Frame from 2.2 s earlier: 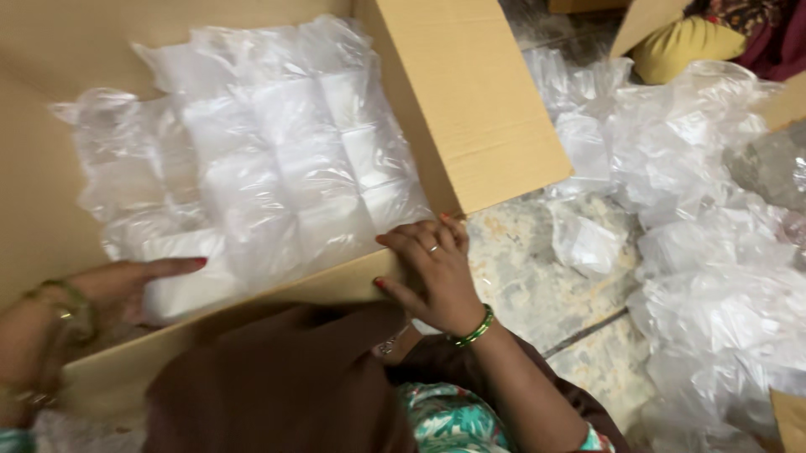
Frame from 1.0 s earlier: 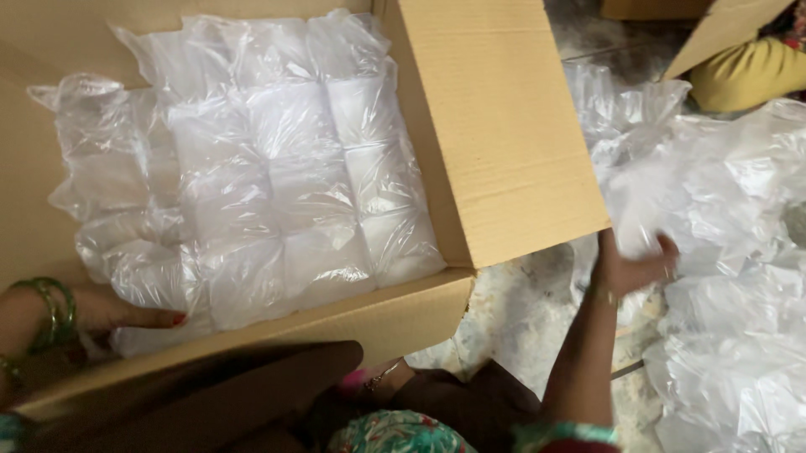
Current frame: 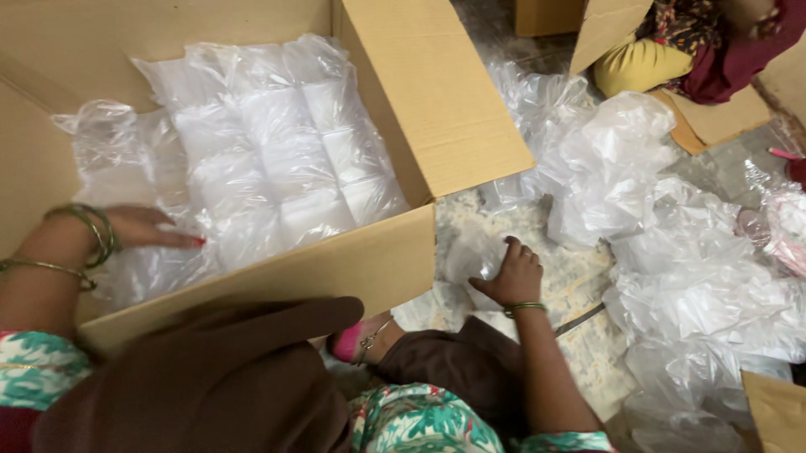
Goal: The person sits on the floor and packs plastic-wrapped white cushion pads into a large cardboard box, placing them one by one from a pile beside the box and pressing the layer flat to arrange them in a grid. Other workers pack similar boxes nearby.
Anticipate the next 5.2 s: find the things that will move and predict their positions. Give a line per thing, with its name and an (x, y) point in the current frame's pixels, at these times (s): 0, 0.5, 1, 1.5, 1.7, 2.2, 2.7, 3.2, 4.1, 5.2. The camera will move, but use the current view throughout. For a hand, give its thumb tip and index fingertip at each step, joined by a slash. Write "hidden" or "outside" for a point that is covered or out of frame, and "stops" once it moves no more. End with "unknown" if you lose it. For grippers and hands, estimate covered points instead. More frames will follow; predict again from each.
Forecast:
plastic-wrapped white pad: (479, 258) (527, 215) (136, 193) (160, 212) (162, 215) (159, 226) (158, 227) (158, 224) (159, 204) (159, 204)
plastic-wrapped white pad: hidden hidden hidden hidden hidden hidden (588, 152) (587, 161) (372, 166) (134, 163)
left hand: (206, 240)/(175, 223) (404, 267)/(386, 101) (163, 177)/(112, 164) (179, 209)/(156, 235) (174, 211)/(166, 221) (173, 219)/(162, 228) (172, 222)/(155, 228) (172, 218)/(151, 235) (357, 233)/(329, 84) (146, 159)/(104, 191)
right hand: (472, 280)/(509, 239) (542, 253)/(586, 208) (337, 235)/(354, 199) (507, 193)/(554, 192) (493, 187)/(557, 185) (570, 153)/(651, 160) (557, 164)/(614, 140) (554, 170)/(611, 162) (420, 162)/(384, 143) (533, 169)/(573, 162)

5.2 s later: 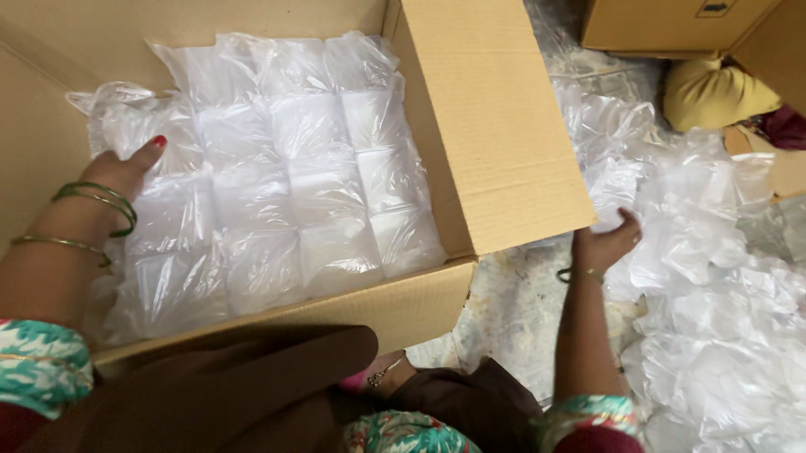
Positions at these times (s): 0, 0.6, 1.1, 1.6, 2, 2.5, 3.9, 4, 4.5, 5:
plastic-wrapped white pad: (607, 191) (595, 200) (638, 223) (700, 257) (333, 102) (101, 61) (131, 82) stops
plastic-wrapped white pad: hidden hidden hidden hidden hidden hidden (662, 256) (662, 256) (667, 283) (475, 349)
left hand: (166, 140)/(121, 167) (158, 149)/(117, 176) (173, 141)/(132, 160) (321, 119)/(284, 79) (351, 141)/(272, 47) (118, 53)/(93, 78) (138, 121)/(123, 169) (135, 129)/(123, 175) (173, 134)/(110, 134) (455, 407)/(534, 193)
right hand: (580, 199)/(628, 199) (560, 202)/(561, 198) (473, 243)/(498, 209) (687, 296)/(740, 275) (396, 223)/(414, 174) (350, 270)/(364, 241) (612, 255)/(709, 259) (612, 253)/(699, 258) (616, 295)/(680, 300) (524, 295)/(511, 248)

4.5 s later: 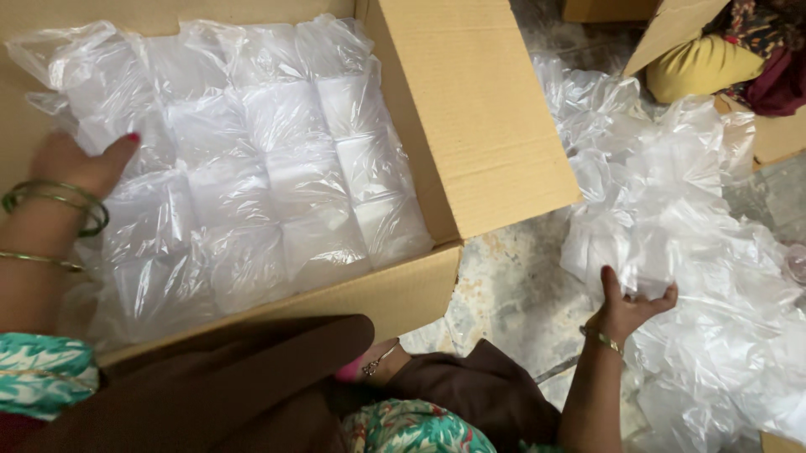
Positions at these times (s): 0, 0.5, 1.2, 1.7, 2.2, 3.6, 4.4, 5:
plastic-wrapped white pad: (655, 255) (465, 334) (157, 179) (85, 253) (80, 258) (94, 311) (110, 338) (118, 341)
left hand: (147, 132)/(81, 136) (448, 390)/(516, 173) (217, 236)/(177, 72) (121, 306)/(113, 206) (122, 295)/(113, 200) (137, 287)/(124, 213) (180, 290)/(162, 286) (163, 277)/(101, 293)
right hand: (606, 270)/(669, 272) (513, 276)/(499, 230) (357, 240)/(374, 210) (350, 242)/(365, 226) (357, 239)/(373, 234) (374, 252)/(391, 251) (373, 256)/(387, 255) (352, 252)/(370, 257)

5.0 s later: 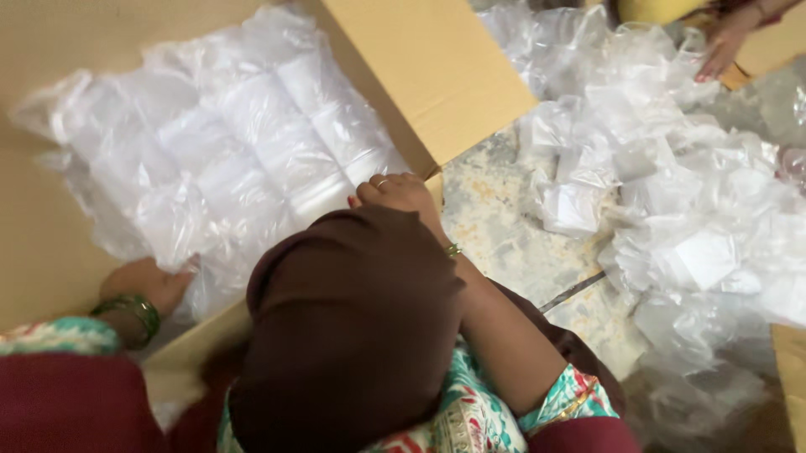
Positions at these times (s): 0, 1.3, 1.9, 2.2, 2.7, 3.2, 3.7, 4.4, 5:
plastic-wrapped white pad: (176, 308) (188, 300) (151, 320) (126, 298) stops
plastic-wrapped white pad: (570, 208) (570, 208) (570, 208) (570, 208) (564, 188) (560, 210) (544, 217) (518, 214) (262, 153)
left hand: (202, 260)/(154, 282) (199, 258)/(162, 281) (174, 254)/(137, 269) unknown
right hand: (352, 201)/(369, 205) (347, 188)/(361, 193) (416, 192)/(429, 172) (561, 171)/(622, 165) (554, 184)/(618, 181) (559, 229)/(612, 217) (544, 226)/(573, 230) (534, 223)/(569, 206) (310, 207)/(313, 168)

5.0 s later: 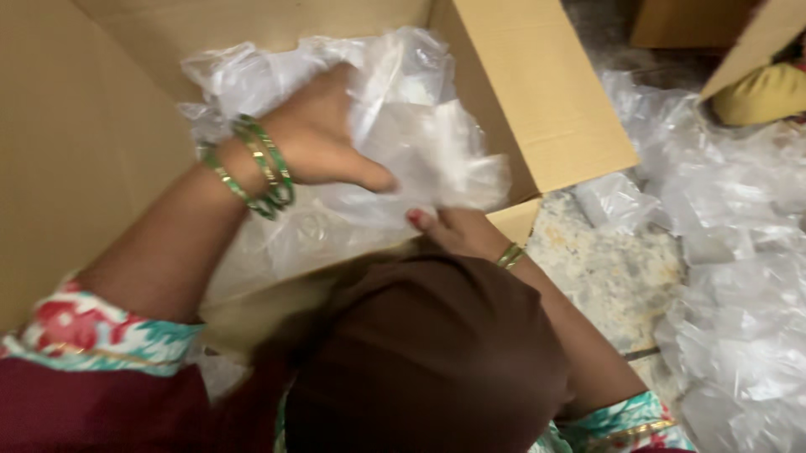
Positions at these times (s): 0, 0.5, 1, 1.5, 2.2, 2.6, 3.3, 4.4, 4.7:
plastic-wrapped white pad: (422, 157) (198, 174) (168, 150) (194, 172) (217, 204) hidden hidden hidden hidden
plastic-wrapped white pad: hidden hidden hidden hidden hidden hidden (725, 354) (704, 346) (695, 341)
left hand: (379, 177)/(348, 78) (211, 203)/(197, 133) (213, 174)/(203, 116) (216, 211)/(212, 137) (258, 163)/(213, 179) (243, 159)/(213, 186) (521, 298)/(443, 268) (506, 309)/(468, 320) (479, 316)/(456, 339)
right hand: (415, 214)/(418, 179) (385, 243)/(399, 209) (386, 243)/(402, 219) (389, 246)/(409, 225) (390, 243)/(412, 229) (401, 243)/(411, 234) (771, 337)/outside (678, 352)/(767, 351) (663, 354)/(742, 340)

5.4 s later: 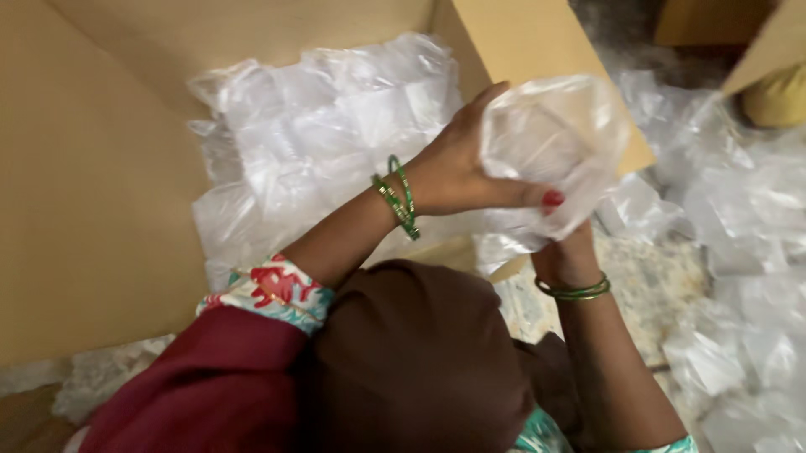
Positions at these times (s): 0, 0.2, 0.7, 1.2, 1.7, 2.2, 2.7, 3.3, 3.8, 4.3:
plastic-wrapped white pad: (550, 154) (481, 150) (476, 156) (465, 160) (461, 166) (453, 169) (445, 171) (201, 58) (185, 98) (181, 86)
left hand: (525, 205)/(503, 104) (436, 109)/(424, 107) (224, 146)/(201, 120) (252, 119)/(228, 143) (233, 108)/(224, 143) (248, 160)/(246, 133) (241, 111)/(233, 111) (233, 58)/(159, 48) (201, 95)/(125, 84) (188, 87)/(106, 69)
right hand: (554, 213)/(544, 171) (513, 187)/(509, 156) (496, 180)/(491, 144) (489, 186)/(484, 150) (485, 193)/(486, 156) (473, 196)/(479, 155) (463, 179)/(469, 149) (430, 189)/(444, 144) (413, 202)/(426, 159) (410, 208)/(420, 168)

